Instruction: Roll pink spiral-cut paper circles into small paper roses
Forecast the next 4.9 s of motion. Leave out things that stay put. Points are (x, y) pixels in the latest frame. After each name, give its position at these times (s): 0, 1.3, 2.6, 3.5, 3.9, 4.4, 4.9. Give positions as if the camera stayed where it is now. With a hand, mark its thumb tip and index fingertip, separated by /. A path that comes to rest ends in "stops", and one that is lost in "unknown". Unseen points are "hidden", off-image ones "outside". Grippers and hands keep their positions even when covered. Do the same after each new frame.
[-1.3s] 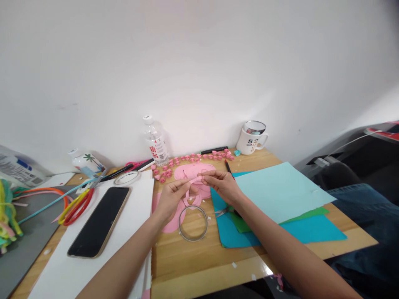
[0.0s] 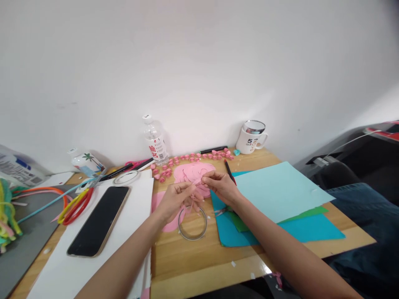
left hand: (197, 188)/(201, 196) (197, 190)/(203, 192) (197, 188)/(202, 192) (196, 188)/(202, 187) stops

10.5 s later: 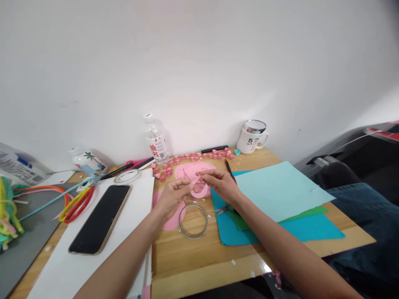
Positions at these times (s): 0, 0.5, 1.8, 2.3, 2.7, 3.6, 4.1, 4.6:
pink spiral-cut paper: (199, 185) (200, 185) (202, 187) (196, 192) (191, 190) (189, 187) (195, 185) (196, 187)
left hand: (196, 186)/(195, 187) (197, 189)/(197, 186) (196, 186)/(198, 191) (196, 188)/(194, 190) (192, 183)/(190, 186) (188, 180)/(186, 183) (196, 186)/(194, 187) (198, 190)/(194, 187)
right hand: (205, 178)/(203, 175) (203, 180)/(201, 177) (201, 188)/(198, 185) (197, 192)/(198, 189) (197, 196)/(195, 188) (195, 192)/(193, 192) (201, 181)/(200, 183) (199, 187)/(199, 176)

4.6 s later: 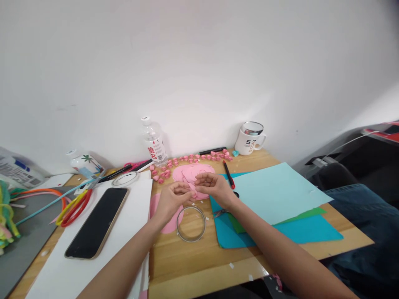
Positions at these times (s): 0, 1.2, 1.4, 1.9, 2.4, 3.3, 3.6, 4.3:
left hand: (196, 193)/(192, 190) (190, 187)/(190, 189) (190, 187)/(189, 190) (189, 185)/(188, 186) (189, 185)/(190, 186) (191, 187)/(191, 185) (193, 189)/(192, 187) (194, 190)/(190, 182)
right hand: (197, 190)/(197, 179) (192, 194)/(189, 197) (190, 195)/(187, 197) (195, 189)/(192, 191) (193, 186)/(196, 189) (192, 189)/(191, 192) (193, 190)/(195, 195) (194, 191)/(195, 196)

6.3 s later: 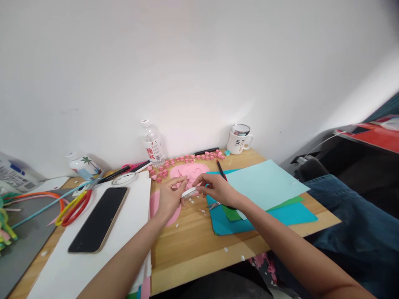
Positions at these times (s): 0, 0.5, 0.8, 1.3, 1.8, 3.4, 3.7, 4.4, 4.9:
pink spiral-cut paper: (186, 182) hidden hidden hidden hidden (190, 189) (190, 187) stops
thin roll of double-sided tape: (188, 193) (181, 186) (181, 185) (177, 182) (176, 183) (189, 210) stops
black-handled scissors: (222, 202) (223, 200) (223, 200) (209, 198) (192, 199) (223, 202) (224, 200) (226, 195) (226, 195)
left hand: (188, 181)/(188, 178) (176, 176)/(175, 171) (174, 176)/(172, 170) (170, 175)/(167, 168) (169, 174)/(167, 168) (196, 189)/(198, 187) (192, 185)/(195, 182) stops
right hand: (199, 189)/(195, 187) (240, 201)/(222, 196) (236, 200)/(220, 195) (209, 203)/(201, 190) (189, 209)/(189, 194) (221, 199)/(216, 200) (213, 204)/(211, 205) (214, 204)/(215, 209) (215, 201)/(216, 205)

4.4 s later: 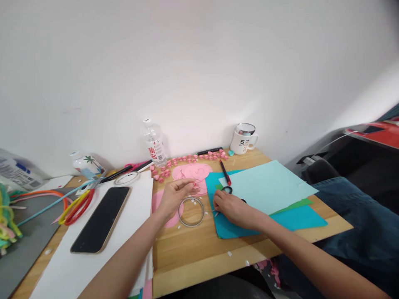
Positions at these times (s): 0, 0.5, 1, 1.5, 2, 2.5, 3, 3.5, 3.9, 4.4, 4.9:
pink spiral-cut paper: (194, 185) (193, 185) (195, 189) (195, 189) (188, 180) (189, 182) (190, 182) (191, 183) (192, 185) (190, 184) (184, 176)
left hand: (194, 185)/(196, 181) (194, 186)/(196, 184) (195, 190)/(196, 185) (194, 190)/(196, 186) (189, 182)/(190, 178) (189, 182)/(189, 177) (190, 183)/(191, 179) (191, 184)/(193, 180) (193, 185)/(194, 181) (191, 184)/(192, 180) (184, 177)/(184, 176)
right hand: (218, 206)/(218, 210) (218, 202)/(219, 207) (199, 191)/(200, 196) (196, 190)/(200, 194) (205, 176)/(206, 180) (190, 183)/(192, 186) (191, 182)/(192, 185) (194, 183)/(193, 186) (192, 184)/(194, 186) (194, 184)/(194, 187) (197, 184)/(197, 185)

